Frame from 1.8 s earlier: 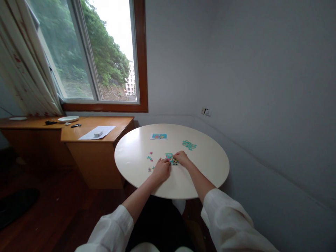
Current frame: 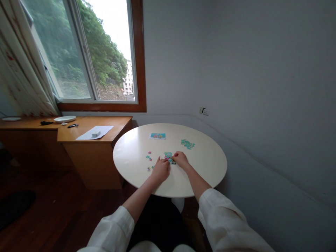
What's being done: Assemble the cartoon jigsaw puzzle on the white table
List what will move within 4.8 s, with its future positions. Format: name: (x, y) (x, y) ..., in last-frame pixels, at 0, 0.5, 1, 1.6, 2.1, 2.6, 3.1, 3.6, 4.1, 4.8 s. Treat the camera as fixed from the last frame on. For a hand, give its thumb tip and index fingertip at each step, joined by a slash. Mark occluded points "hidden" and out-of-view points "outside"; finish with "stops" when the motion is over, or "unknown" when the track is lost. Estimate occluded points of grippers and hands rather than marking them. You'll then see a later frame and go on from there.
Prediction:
left hand: (166, 168)/(171, 165) (166, 168)/(171, 164) (167, 167)/(171, 166) (167, 167)/(170, 167) (164, 165)/(168, 163) (149, 157)/(148, 155) (151, 159)/(151, 158) (150, 160)/(151, 160) stops
right hand: (172, 158)/(173, 158) (172, 157)/(174, 158) (174, 157)/(171, 158) (173, 157)/(171, 158) (173, 157)/(171, 158) (174, 157)/(171, 158) (174, 157)/(171, 158) (168, 158)/(168, 155) (168, 159)/(168, 155) (173, 161)/(172, 156)

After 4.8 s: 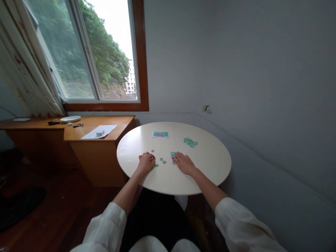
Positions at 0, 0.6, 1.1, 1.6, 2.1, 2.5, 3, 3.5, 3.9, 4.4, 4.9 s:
pink and blue puzzle piece: (153, 158) (153, 158) (153, 158) (153, 158) (155, 159) (157, 161) (158, 160) (167, 155) (171, 156) stops
left hand: (153, 159)/(155, 159) (153, 159)/(155, 159) (152, 158)/(154, 159) (153, 160)/(153, 158) (154, 160)/(154, 159) (154, 160)/(154, 159) (158, 163)/(156, 160) (167, 157)/(166, 155) (171, 158)/(170, 156) stops

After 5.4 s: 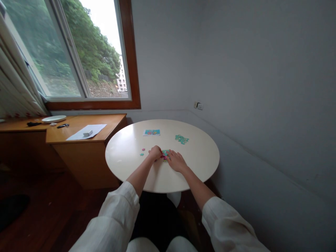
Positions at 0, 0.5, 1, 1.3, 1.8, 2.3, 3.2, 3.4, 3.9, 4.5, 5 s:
left hand: (162, 156)/(162, 155) (163, 157)/(164, 155) (165, 157)/(165, 156) (162, 155)/(163, 155) (162, 156)/(162, 155) (162, 156)/(162, 154) (161, 158)/(164, 158) (161, 161)/(164, 162) (159, 156)/(164, 155) (161, 158)/(164, 159) (139, 150)/(142, 150)

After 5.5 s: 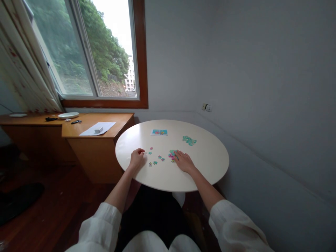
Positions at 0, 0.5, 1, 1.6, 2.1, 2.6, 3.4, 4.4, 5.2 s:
left hand: (142, 153)/(145, 152) (142, 153)/(146, 152) (143, 154)/(146, 153) (143, 154)/(146, 153) (156, 157)/(154, 154) (152, 158)/(153, 156) (152, 153)/(153, 153) (149, 151)/(150, 149) (157, 148)/(156, 148)

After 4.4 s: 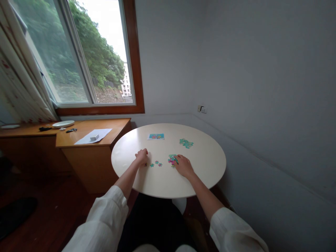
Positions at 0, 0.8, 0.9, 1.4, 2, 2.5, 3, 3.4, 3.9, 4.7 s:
pink puzzle piece: (148, 153) (154, 155) stops
left hand: (146, 157)/(147, 155) (153, 153)/(153, 153) (154, 154)/(153, 155) (156, 156)/(154, 156) (154, 154)/(153, 160) (154, 154)/(153, 159) (157, 156)/(156, 154) (158, 158)/(157, 155) (158, 157)/(157, 158) (156, 155)/(157, 155)

